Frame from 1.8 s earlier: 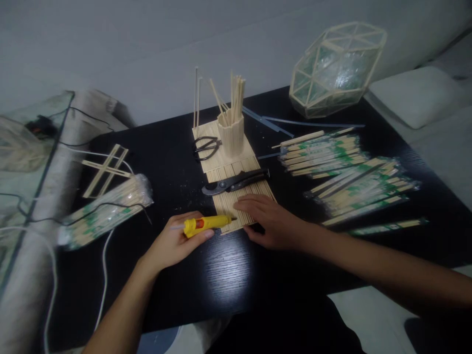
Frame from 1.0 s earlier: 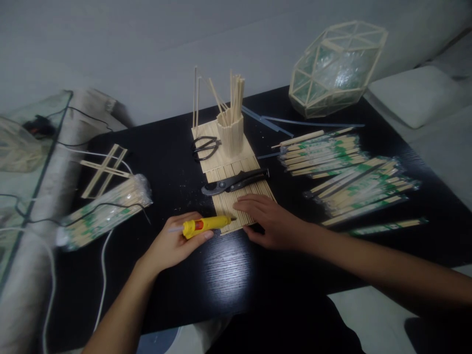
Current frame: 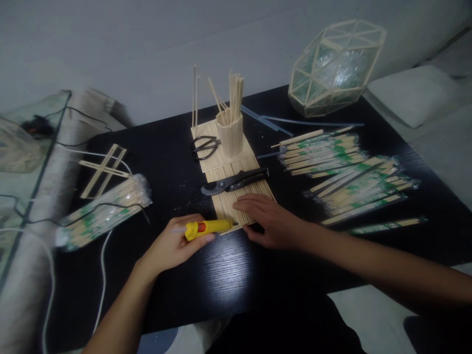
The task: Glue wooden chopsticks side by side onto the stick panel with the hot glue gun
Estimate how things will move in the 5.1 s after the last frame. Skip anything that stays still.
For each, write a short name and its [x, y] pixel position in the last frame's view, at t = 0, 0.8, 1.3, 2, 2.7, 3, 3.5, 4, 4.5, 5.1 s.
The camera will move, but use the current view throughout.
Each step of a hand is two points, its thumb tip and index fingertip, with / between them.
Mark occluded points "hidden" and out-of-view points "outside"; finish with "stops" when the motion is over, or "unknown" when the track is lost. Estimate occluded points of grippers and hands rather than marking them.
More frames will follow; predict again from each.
yellow hot glue gun: [205, 228] [202, 216] [193, 211] [203, 219] [207, 227] [206, 225] [205, 220] [203, 218] [205, 219] [207, 228]
left hand: [214, 233]/[204, 241] [209, 222]/[201, 230] [203, 216]/[200, 226] [210, 226]/[206, 231] [214, 232]/[204, 241] [213, 231]/[205, 240] [211, 226]/[207, 232] [210, 223]/[206, 229] [213, 225]/[208, 228] [216, 233]/[208, 239]

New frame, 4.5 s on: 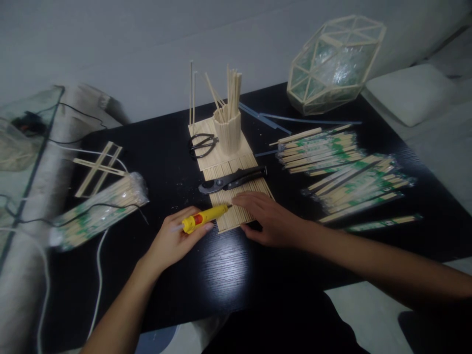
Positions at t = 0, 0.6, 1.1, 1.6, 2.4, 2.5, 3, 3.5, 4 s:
yellow hot glue gun: [203, 217] [204, 227] [204, 225] [205, 228] [203, 218] [204, 221] [187, 214] [199, 204] [201, 208]
left hand: [210, 223]/[205, 226] [213, 232]/[206, 238] [213, 231]/[205, 236] [214, 234]/[204, 241] [210, 224]/[204, 232] [211, 227]/[205, 234] [203, 223]/[199, 220] [221, 212]/[209, 214] [218, 213]/[211, 219]
right hand: [243, 223]/[228, 205] [243, 223]/[228, 206] [244, 223]/[228, 206] [243, 223]/[229, 207] [244, 223]/[226, 205] [244, 223]/[227, 205] [243, 224]/[228, 205] [243, 223]/[233, 217] [242, 224]/[233, 218]

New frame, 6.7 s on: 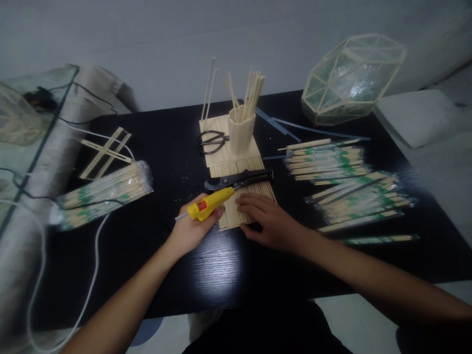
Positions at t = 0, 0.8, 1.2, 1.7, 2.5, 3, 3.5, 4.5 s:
yellow hot glue gun: [208, 205] [199, 203] [205, 212] [208, 218] [207, 216] [206, 211] [205, 206] [207, 213]
left hand: [222, 211]/[217, 210] [213, 211]/[207, 213] [212, 220]/[209, 226] [218, 226]/[207, 231] [217, 223]/[211, 227] [216, 216]/[208, 222] [216, 212]/[207, 218] [219, 219]/[206, 224]
right hand: [242, 224]/[234, 214] [247, 226]/[236, 210] [248, 224]/[240, 213] [247, 224]/[239, 214] [247, 223]/[239, 215] [246, 223]/[238, 211] [247, 223]/[237, 204] [247, 223]/[236, 201]

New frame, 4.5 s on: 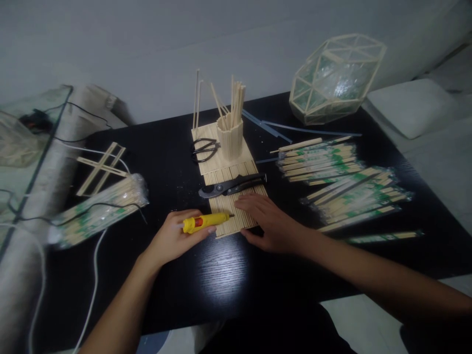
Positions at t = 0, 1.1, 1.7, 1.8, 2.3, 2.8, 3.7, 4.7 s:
yellow hot glue gun: [203, 221] [202, 227] [192, 210] [192, 210] [195, 210] [197, 211] stops
left hand: [215, 227]/[202, 233] [214, 232]/[201, 238] [207, 216]/[205, 225] [207, 215]/[205, 226] [208, 217]/[207, 225] [210, 218]/[208, 221] stops
right hand: [243, 228]/[231, 207] [243, 229]/[232, 218] stops

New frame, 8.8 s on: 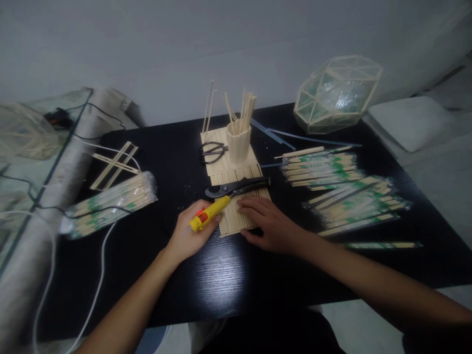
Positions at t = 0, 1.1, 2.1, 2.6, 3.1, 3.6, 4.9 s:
yellow hot glue gun: [208, 213] [205, 209] [209, 218] [213, 223] [213, 223] [212, 222] [209, 213]
left hand: [219, 215]/[214, 217] [212, 218]/[212, 218] [215, 223]/[205, 231] [220, 230]/[211, 236] [220, 230]/[210, 236] [219, 228]/[211, 233] [216, 219]/[207, 225]
right hand: [243, 230]/[235, 215] [258, 208]/[249, 207] [254, 209]/[248, 206] [249, 214]/[247, 211] stops

